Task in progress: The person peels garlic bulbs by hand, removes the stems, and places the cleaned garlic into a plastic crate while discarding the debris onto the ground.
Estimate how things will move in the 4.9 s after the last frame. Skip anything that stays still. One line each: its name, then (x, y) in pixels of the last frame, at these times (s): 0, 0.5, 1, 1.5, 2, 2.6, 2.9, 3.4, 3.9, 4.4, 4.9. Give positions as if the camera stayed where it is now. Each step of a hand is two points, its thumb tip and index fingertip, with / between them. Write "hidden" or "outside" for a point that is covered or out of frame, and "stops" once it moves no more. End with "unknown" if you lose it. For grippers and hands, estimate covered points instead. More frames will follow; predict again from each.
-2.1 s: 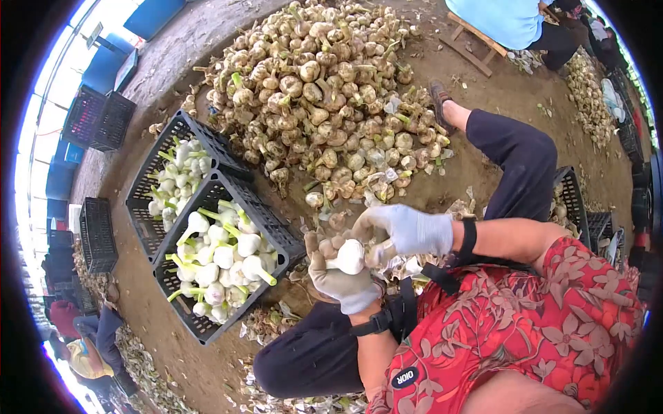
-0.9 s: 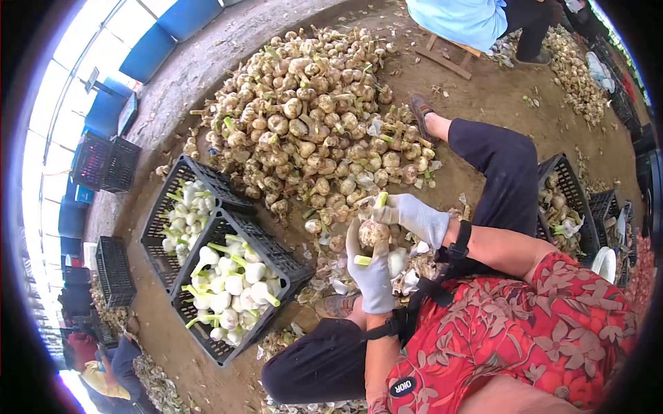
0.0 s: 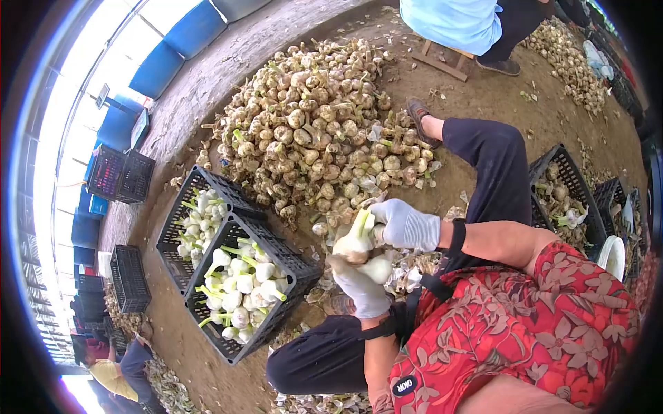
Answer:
white peeled garlic bulb: (377, 270) (377, 282) (400, 294) (389, 277) (385, 282) (390, 281) (381, 281) (368, 292) (261, 253) hidden hidden
large garlic bulb with green stem: (353, 246) (354, 254) (399, 264) (364, 237) (370, 249) (380, 247) (372, 256) (345, 276) (244, 248) hidden hidden
garlic bulb with dry stem: hidden hidden hidden hidden hidden hidden hidden hidden hidden (339, 243) (353, 222)
left hand: (331, 255)/(350, 231) (334, 259)/(357, 240) (393, 269)/(398, 245) (368, 250)/(346, 232) (375, 258)/(354, 238) (386, 253)/(363, 238) (352, 256)/(352, 241) (324, 274)/(342, 258) (238, 258)/(246, 241) (346, 246)/(334, 239) (360, 228)/(347, 220)
right hand: (376, 231)/(365, 224) (376, 235)/(372, 239) (392, 202)/(381, 190) (367, 250)/(362, 222) (370, 242)/(374, 241) (388, 237)/(390, 230) (387, 254)/(384, 243) (385, 247)/(368, 230) (357, 152)/(353, 155) (354, 132)/(345, 134) (358, 211)/(355, 200)

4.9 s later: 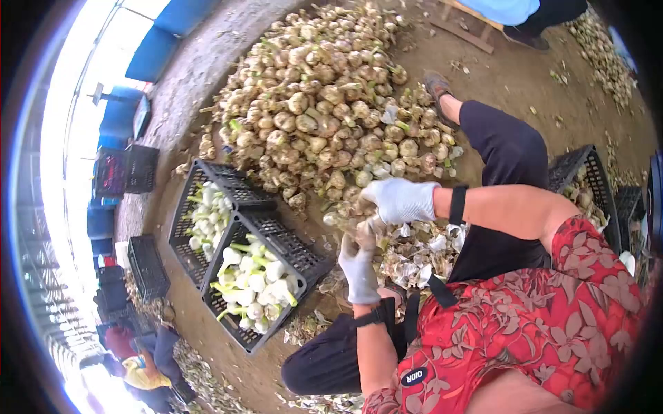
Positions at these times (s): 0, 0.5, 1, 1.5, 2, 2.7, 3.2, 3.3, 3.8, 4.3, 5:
garlic bulb with dry stem: (364, 232) (377, 281) (384, 287) (385, 293) (387, 282) (375, 271) (378, 268) (381, 269) (382, 276) (393, 279) (394, 273)
left hand: (371, 237)/(358, 225) (383, 280)/(376, 263) (393, 285)/(376, 264) (386, 301)/(386, 271) (391, 283)/(385, 267) (349, 288)/(363, 259) (361, 273)/(375, 260) (362, 271)/(382, 261) (366, 284)/(375, 260) (398, 297)/(393, 259) (394, 289)/(387, 265)
right hand: (368, 227)/(366, 210) (384, 270)/(379, 268) (383, 284)/(385, 275) (388, 285)/(386, 278) (396, 267)/(392, 256) (390, 261)/(389, 252) (388, 251)/(382, 242) (386, 249)/(381, 241) (400, 274)/(385, 257) (390, 242)/(384, 233) (387, 217)/(383, 214)

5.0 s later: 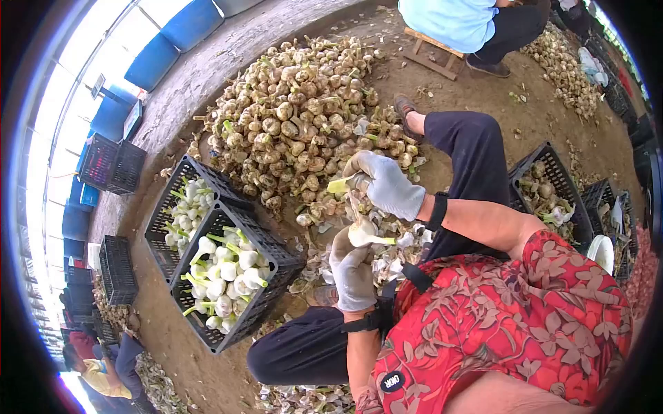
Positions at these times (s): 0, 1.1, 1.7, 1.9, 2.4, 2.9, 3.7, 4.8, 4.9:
garlic bulb with dry stem: (362, 233) (377, 230) (363, 229) (356, 231) hidden hidden hidden (359, 252) (361, 255)
small garlic bulb with green stem: hidden hidden hidden hidden (386, 197) (373, 224) (343, 234) stops
left hand: (362, 248)/(355, 226) (391, 239)/(343, 210) (378, 235)/(323, 217) (375, 229)/(314, 219) (367, 207)/(366, 207) (381, 230)/(370, 222) (358, 240)/(332, 223) (323, 237)/(343, 228) (328, 235)/(346, 225)
right hand: (354, 178)/(351, 174) (352, 149)/(348, 150) (368, 231)/(363, 223) (370, 168)/(366, 174) (363, 122)/(357, 116) (350, 112)/(353, 110) (350, 220)/(347, 222) (363, 228)/(352, 229) (372, 235)/(364, 240)

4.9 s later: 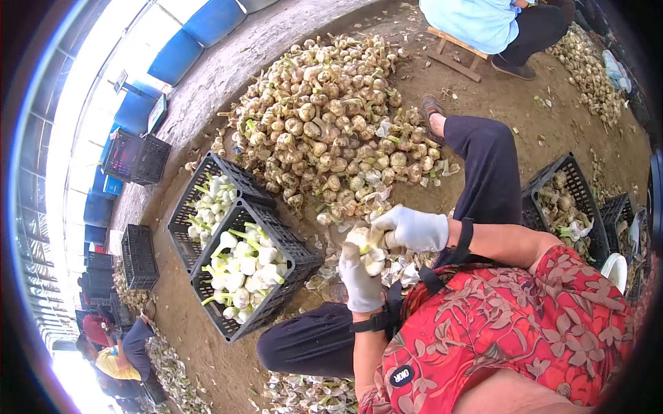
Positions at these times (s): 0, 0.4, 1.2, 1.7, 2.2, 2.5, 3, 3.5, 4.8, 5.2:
garlic bulb with dry stem: (373, 261) (379, 273) (364, 265) (356, 259) (357, 239) (359, 245) hidden hidden hidden hidden
small garlic bulb with green stem: (358, 239) (376, 249) (392, 239) (332, 242) (333, 217) (344, 221) (239, 215) hidden hidden hidden
brown unpeeled garlic bulb: hidden hidden hidden hidden hidden hidden hidden hidden (338, 270) (351, 276)
left hand: (342, 241)/(361, 231) (356, 247)/(379, 236) (399, 248)/(381, 220) (321, 249)/(341, 229) (324, 232)/(343, 218) (329, 231)/(349, 217) (242, 201)/(250, 200) (399, 217)/(388, 209) (360, 238)/(325, 226) (370, 241)/(331, 238)
right hand: (384, 244)/(377, 247) (376, 208)/(373, 213) (374, 154)/(367, 154) (383, 222)/(366, 210) (353, 224)/(354, 220) (322, 147)/(325, 148) (338, 110)/(339, 117) (354, 94)/(356, 97) (359, 228)/(349, 224) (347, 227)/(345, 229)

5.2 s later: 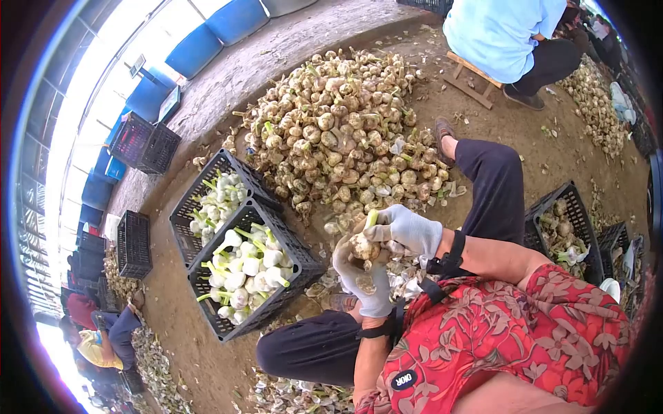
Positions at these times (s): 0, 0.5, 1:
left hand: (386, 249)/(350, 243) (358, 255)/(355, 236) (343, 253)/(359, 240)
right hand: (365, 234)/(362, 236) (381, 234)/(373, 226) (386, 249)/(376, 243)

